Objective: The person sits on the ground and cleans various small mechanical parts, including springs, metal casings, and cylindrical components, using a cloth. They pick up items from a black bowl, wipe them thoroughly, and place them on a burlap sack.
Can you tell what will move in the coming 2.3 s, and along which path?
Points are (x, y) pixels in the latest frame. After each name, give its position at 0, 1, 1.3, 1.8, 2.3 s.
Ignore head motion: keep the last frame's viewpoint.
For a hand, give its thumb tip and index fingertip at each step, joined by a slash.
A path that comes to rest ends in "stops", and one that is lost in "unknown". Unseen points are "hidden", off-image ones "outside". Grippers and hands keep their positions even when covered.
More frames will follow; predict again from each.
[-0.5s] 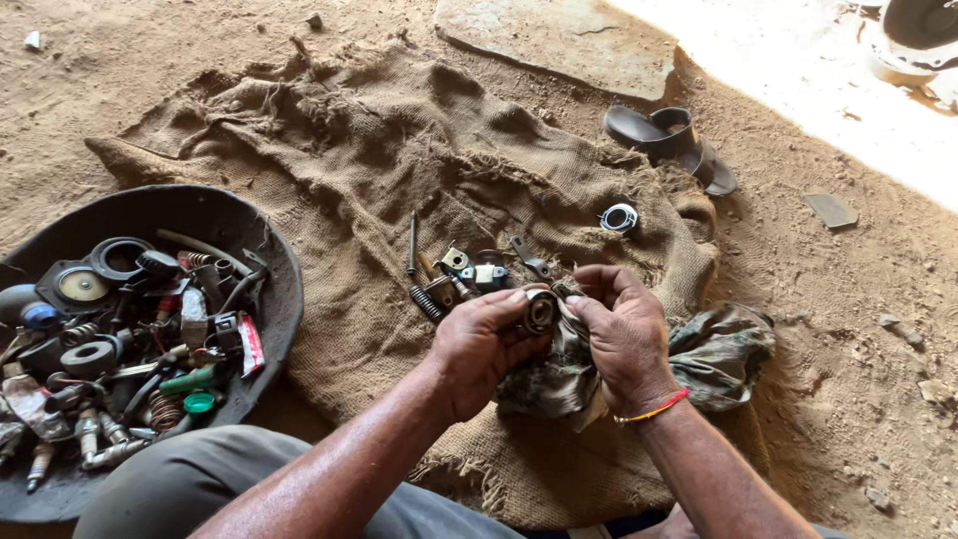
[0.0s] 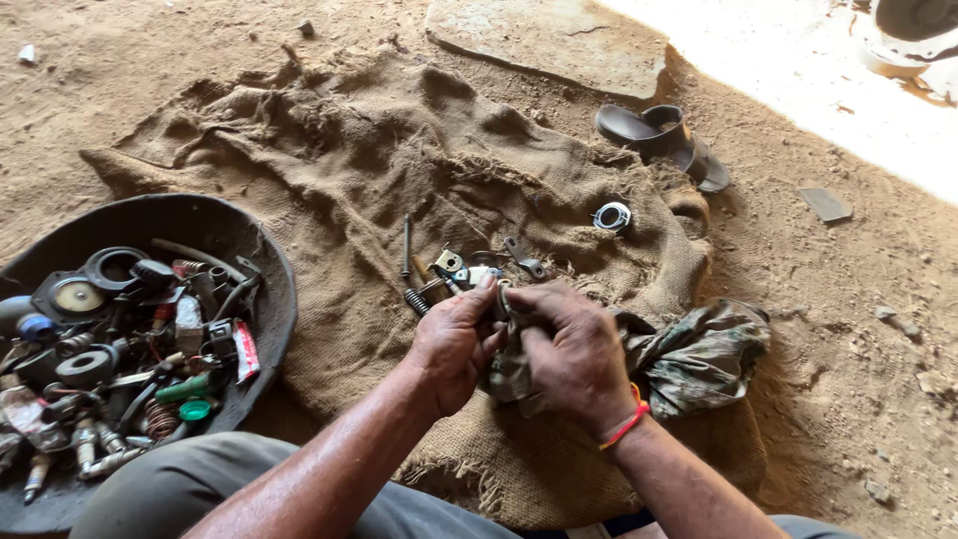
round metal ball bearing: (500, 304) (498, 309) (512, 326) (511, 334) (495, 295)
left hand: (484, 276)/(500, 291) (481, 275)/(506, 306) (497, 291)/(517, 321) (506, 292)/(519, 310) (469, 276)/(495, 275)
right hand: (534, 327)/(516, 295) (548, 300)/(541, 277) (532, 314)/(519, 299) (531, 334)/(524, 327) (572, 293)/(560, 285)

